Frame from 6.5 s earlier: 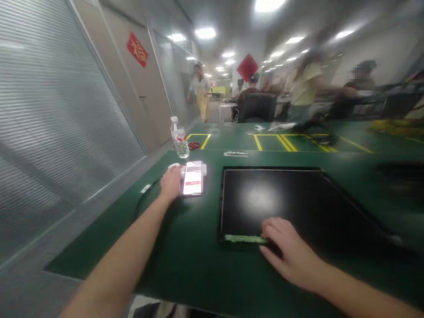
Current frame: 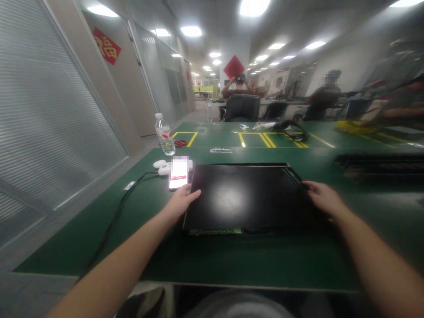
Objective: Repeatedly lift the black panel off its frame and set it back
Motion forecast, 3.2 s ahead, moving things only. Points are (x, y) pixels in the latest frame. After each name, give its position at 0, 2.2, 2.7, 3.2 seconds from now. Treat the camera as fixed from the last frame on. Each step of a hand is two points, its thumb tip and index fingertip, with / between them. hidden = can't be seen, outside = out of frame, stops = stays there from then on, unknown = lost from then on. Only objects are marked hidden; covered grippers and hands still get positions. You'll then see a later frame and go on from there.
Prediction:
left hand: (204, 191)/(200, 186) (196, 186)/(194, 179) stops

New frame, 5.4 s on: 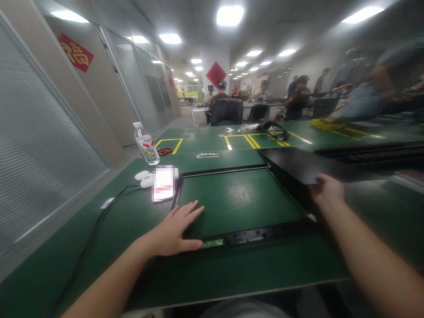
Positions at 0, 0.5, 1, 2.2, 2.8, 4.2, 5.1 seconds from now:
black flat panel: hidden hidden (248, 176) (222, 188) (225, 192) (231, 196) (232, 197)
left hand: (201, 245)/(204, 208) (192, 206)/(193, 195) (170, 188)/(178, 184) (167, 193)/(166, 181) (172, 198)/(169, 188) (185, 204)/(182, 194) (186, 205)/(183, 193)

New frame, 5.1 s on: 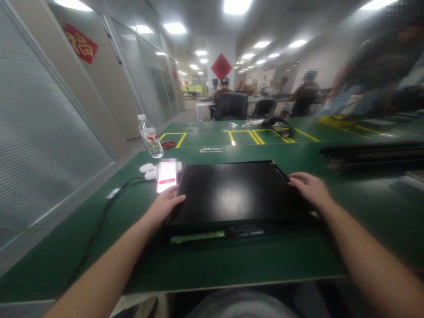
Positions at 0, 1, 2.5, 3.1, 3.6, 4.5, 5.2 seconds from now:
left hand: (189, 197)/(186, 186) (190, 197)/(187, 183) (190, 197)/(185, 183) (186, 194)/(183, 182) (183, 192)/(182, 178) (187, 195)/(184, 183) (188, 194)/(184, 184)

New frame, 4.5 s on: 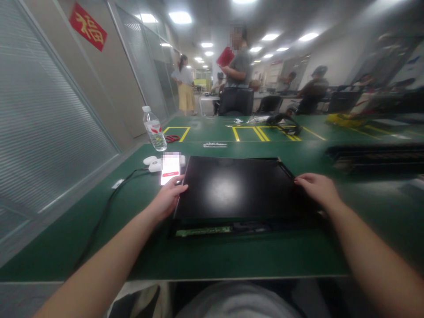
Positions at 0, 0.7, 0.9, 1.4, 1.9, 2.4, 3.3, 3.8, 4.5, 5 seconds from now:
left hand: (190, 188)/(187, 177) (191, 188)/(187, 178) (192, 190)/(188, 179) (192, 193)/(189, 183) (191, 193)/(190, 185) (191, 194)/(189, 187) (189, 194)/(189, 185) (188, 195)/(189, 184) (197, 224)/(211, 208) (194, 226)/(210, 208)
right hand: (297, 180)/(296, 182) (297, 180)/(296, 182) (298, 179)/(296, 182) (298, 180)/(296, 183) (299, 180)/(297, 182) (297, 180)/(297, 181) (296, 181)/(296, 181) (296, 181)/(296, 183) (289, 183)/(285, 176) (284, 189)/(277, 182)

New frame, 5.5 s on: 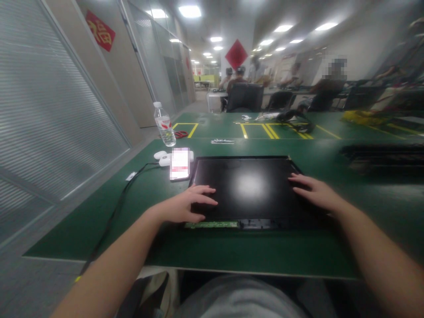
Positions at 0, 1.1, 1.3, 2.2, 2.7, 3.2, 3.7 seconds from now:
left hand: (201, 219)/(217, 205) (194, 187)/(191, 189) (192, 188)/(183, 195) (190, 183)/(186, 191) (191, 183)/(184, 186) (195, 183)/(187, 181) (197, 180)/(192, 171)
right hand: (294, 189)/(287, 181) (299, 182)/(294, 179) (311, 179)/(309, 177) (306, 185)/(307, 182) stops

